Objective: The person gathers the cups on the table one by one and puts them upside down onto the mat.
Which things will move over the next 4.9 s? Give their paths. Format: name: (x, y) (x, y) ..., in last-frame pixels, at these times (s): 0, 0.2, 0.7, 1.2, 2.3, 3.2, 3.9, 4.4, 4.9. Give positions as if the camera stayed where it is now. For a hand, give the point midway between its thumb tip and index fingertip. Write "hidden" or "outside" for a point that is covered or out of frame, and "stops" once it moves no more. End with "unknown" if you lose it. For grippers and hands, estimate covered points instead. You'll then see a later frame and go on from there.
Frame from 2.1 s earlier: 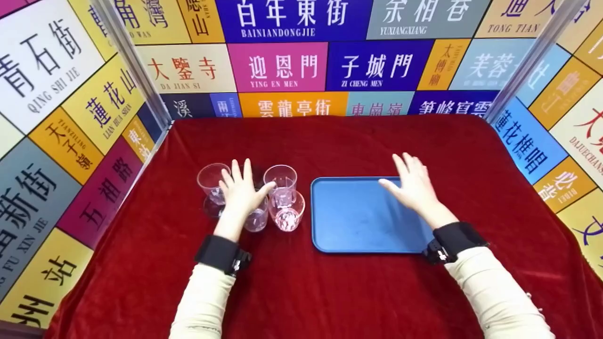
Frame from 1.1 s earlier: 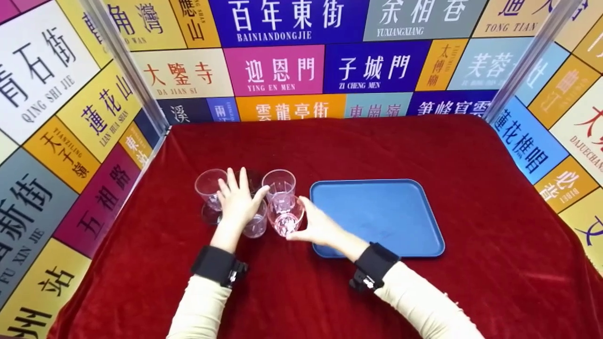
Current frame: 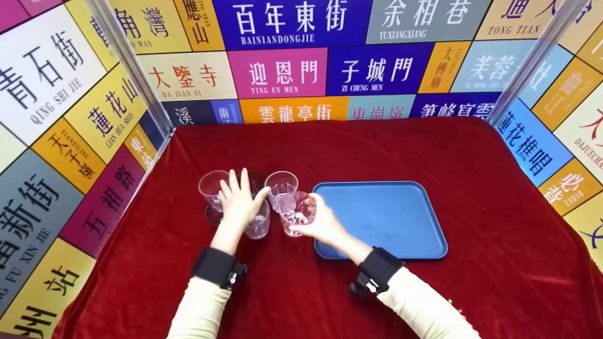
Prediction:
pink translucent cup: (297, 214) (309, 207) (329, 196) (338, 188) (349, 186) (341, 200) (335, 194) (335, 196) (334, 190)
left hand: (263, 175) (266, 172) (279, 171) (300, 174) (349, 184) (344, 189) (348, 180) (349, 177) (318, 161)
right hand: (305, 207) (318, 200) (345, 190) (358, 185) (362, 185) (422, 180) (429, 183) (428, 184) (420, 179)

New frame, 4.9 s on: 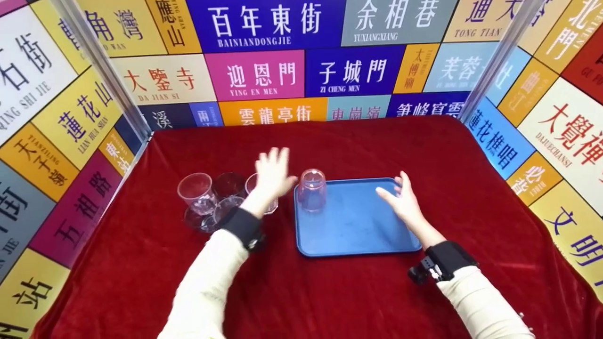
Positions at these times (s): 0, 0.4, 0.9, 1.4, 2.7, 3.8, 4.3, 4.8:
clear faceted cup: (263, 193) (263, 193) (263, 193) (261, 191) (278, 185) (301, 189) (315, 204) (318, 219)
left hand: (297, 160) (259, 182) (245, 202) (235, 205) (260, 199) (306, 191) (318, 198) (332, 210)
right hand: (396, 175) (349, 166) (280, 186) (272, 185) (293, 177) (325, 180) (379, 166) unknown

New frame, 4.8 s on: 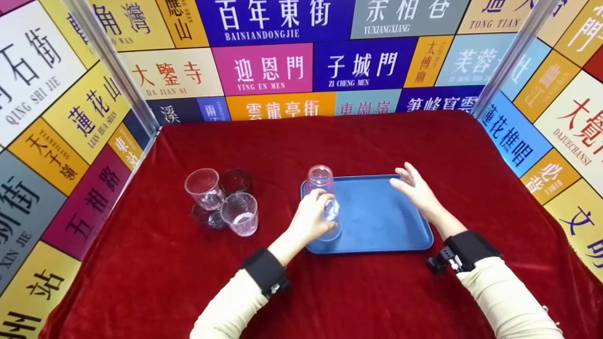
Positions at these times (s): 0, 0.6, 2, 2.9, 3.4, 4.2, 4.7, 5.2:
clear plastic cup: (240, 214) (240, 214) (240, 214) (240, 214) (242, 214) (257, 216) (284, 181) (317, 175)
left hand: (340, 207) (340, 206) (263, 195) (253, 198) (259, 199) (272, 194) (277, 159) (304, 154)

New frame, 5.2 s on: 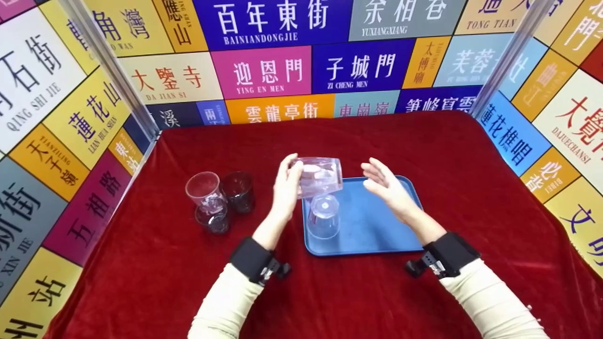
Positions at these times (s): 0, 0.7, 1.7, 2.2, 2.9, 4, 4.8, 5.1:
clear plastic cup: (318, 177) (338, 178) (365, 178) (351, 181) (350, 184) (352, 188) stops
left hand: (305, 156) (324, 160) (306, 185) (298, 197) (295, 199) (265, 191) (221, 216) (221, 209)
right hand: (374, 167) (355, 169) (377, 166) (357, 169) (355, 172) (363, 167) (422, 155) (425, 154)

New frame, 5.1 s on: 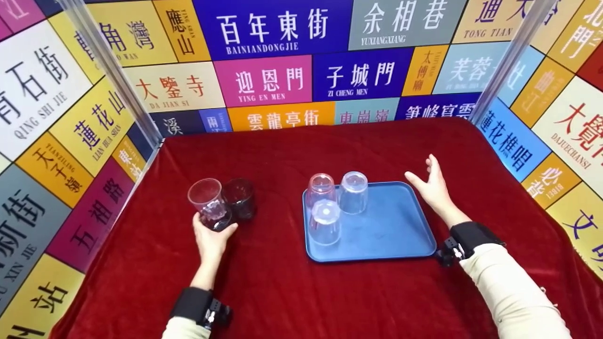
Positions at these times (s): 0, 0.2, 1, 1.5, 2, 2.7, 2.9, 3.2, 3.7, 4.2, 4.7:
dark gray translucent cup: (217, 216) (217, 214) (220, 194) (276, 174) (318, 178) (328, 182) (343, 170) (365, 187) (359, 222) stops
left hand: (222, 215) (224, 213) (230, 189) (277, 166) (319, 170) (330, 173) (321, 171) (296, 179) (296, 206) (287, 215) (223, 200)

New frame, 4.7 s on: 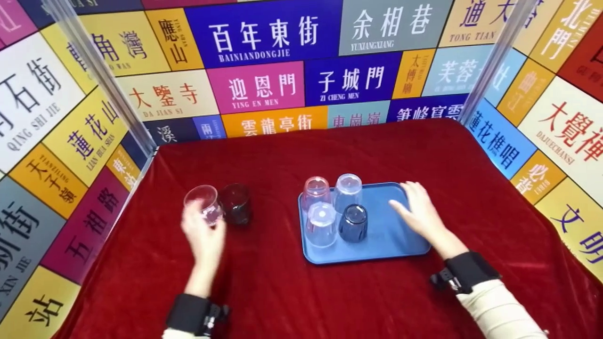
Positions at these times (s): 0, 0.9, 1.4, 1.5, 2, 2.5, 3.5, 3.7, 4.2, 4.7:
clear plastic cup: (204, 205) (203, 203) (202, 203) (203, 202) (196, 199) (191, 174) (298, 172) (313, 179) (322, 185) (361, 158)
left hand: (219, 206) (207, 203) (210, 201) (210, 201) (201, 198) (198, 174) (306, 170) (321, 176) (329, 182) (295, 181)
right hand: (402, 189) (415, 195) stops

